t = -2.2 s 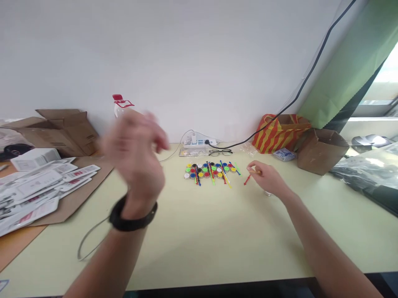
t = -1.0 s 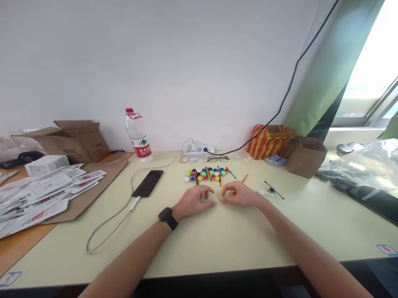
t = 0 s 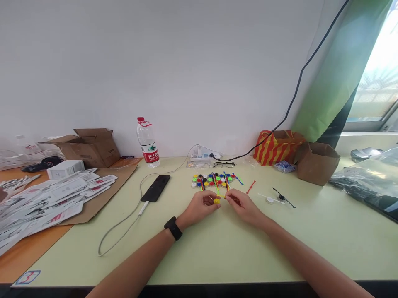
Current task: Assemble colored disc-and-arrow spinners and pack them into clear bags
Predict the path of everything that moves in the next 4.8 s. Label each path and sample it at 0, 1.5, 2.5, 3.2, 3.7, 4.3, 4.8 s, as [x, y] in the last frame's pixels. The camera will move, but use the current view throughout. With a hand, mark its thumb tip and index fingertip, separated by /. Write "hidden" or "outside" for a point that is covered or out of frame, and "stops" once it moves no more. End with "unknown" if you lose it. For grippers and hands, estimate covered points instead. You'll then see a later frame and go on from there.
yellow plastic disc: [216, 201] [219, 201] [219, 203] [219, 197] [220, 197] [224, 203] hidden
yellow plastic arrow: [223, 199] [226, 200] [223, 202] [221, 202] [221, 198] [228, 210] [241, 215]
right hand: [226, 197]/[227, 202] [224, 203]/[221, 194] [226, 203]/[225, 205] [230, 199]/[229, 180] [230, 195]/[229, 182] [223, 201]/[222, 195] [240, 206]/[234, 200]

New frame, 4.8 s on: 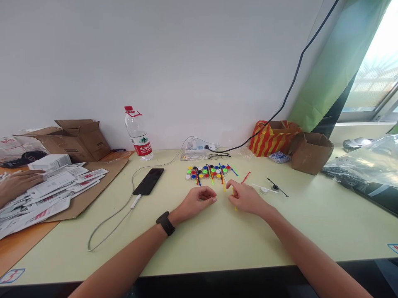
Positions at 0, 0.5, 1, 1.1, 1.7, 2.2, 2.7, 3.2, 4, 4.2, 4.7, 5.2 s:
yellow plastic arrow: [235, 206] hidden hidden hidden hidden [267, 199] stops
red plastic arrow: [246, 177] [246, 177] [247, 175] [246, 175] [239, 167] [234, 172] [239, 175] [241, 187] [240, 180] stops
red plastic disc: hidden [228, 167] [228, 167] [228, 167] [228, 167] [229, 167] [231, 170] [233, 191] [220, 206] stops
right hand: [234, 198]/[228, 192] [258, 190]/[256, 181] [240, 189]/[239, 183] [239, 190]/[240, 187] [237, 182]/[237, 176] [232, 185]/[231, 177] [237, 178]/[237, 180] [242, 173]/[255, 187] [237, 185]/[239, 186] [234, 187]/[233, 190] [225, 195]/[222, 187] [239, 185]/[238, 184]

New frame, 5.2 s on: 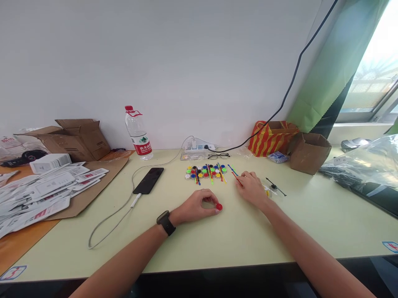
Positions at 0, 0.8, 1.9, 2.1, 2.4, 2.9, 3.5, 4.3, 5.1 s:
red plastic arrow: [239, 180] [220, 185] [218, 194] [219, 192] [218, 195] [214, 200] [213, 192] stops
red plastic disc: [219, 206] [210, 193] [213, 193] [213, 192] [212, 194] [213, 196] [211, 189] stops
left hand: [220, 213]/[220, 207] [217, 200]/[214, 193] [218, 198]/[220, 193] [217, 197]/[217, 193] [216, 198]/[214, 197] [216, 198]/[212, 198] [212, 190]/[211, 186] [215, 196]/[214, 192] [214, 192]/[214, 189]
right hand: [239, 184]/[237, 184] [224, 189]/[222, 188] [217, 196]/[212, 189] [219, 195]/[218, 194] [220, 195]/[220, 198] [222, 190]/[219, 188] [222, 191]/[226, 167] [219, 192]/[221, 187] [223, 190]/[227, 169]

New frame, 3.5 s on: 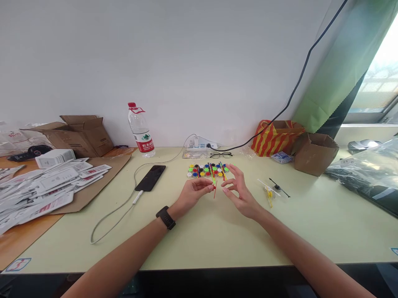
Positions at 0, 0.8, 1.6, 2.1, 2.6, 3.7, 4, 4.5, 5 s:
red plastic arrow: [215, 191] [219, 193] [217, 191] [219, 193] [220, 194] [256, 190] [265, 189] stops
red plastic disc: [213, 188] [217, 191] [215, 189] [216, 190] [219, 195] [256, 191] [265, 190] stops
left hand: [214, 189]/[213, 185] [218, 195]/[216, 191] [217, 190]/[216, 187] [217, 191]/[215, 188] [219, 198]/[218, 195] [222, 201]/[220, 201] stops
right hand: [225, 190]/[229, 166] [221, 191]/[223, 186] [225, 189]/[230, 167] [223, 189]/[224, 185] [219, 193]/[222, 188] [241, 184]/[238, 178] [235, 187]/[235, 182] [235, 186]/[238, 182] [236, 186]/[238, 183]

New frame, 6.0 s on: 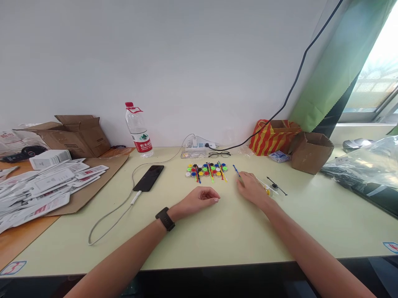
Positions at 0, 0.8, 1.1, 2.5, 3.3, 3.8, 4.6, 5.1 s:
green plastic arrow: [237, 173] [240, 176] [243, 178] [240, 172] [236, 164] [230, 173] [239, 179] [224, 196]
green plastic disc: [225, 168] [225, 168] [225, 168] [225, 168] [225, 168] [225, 168] [233, 182] [219, 204]
right hand: [239, 181]/[237, 177] [245, 181]/[241, 184] [247, 182]/[244, 185] [239, 174]/[233, 171] [240, 177]/[237, 176] [238, 179]/[232, 182] [248, 176]/[251, 182] [235, 189]/[235, 197]

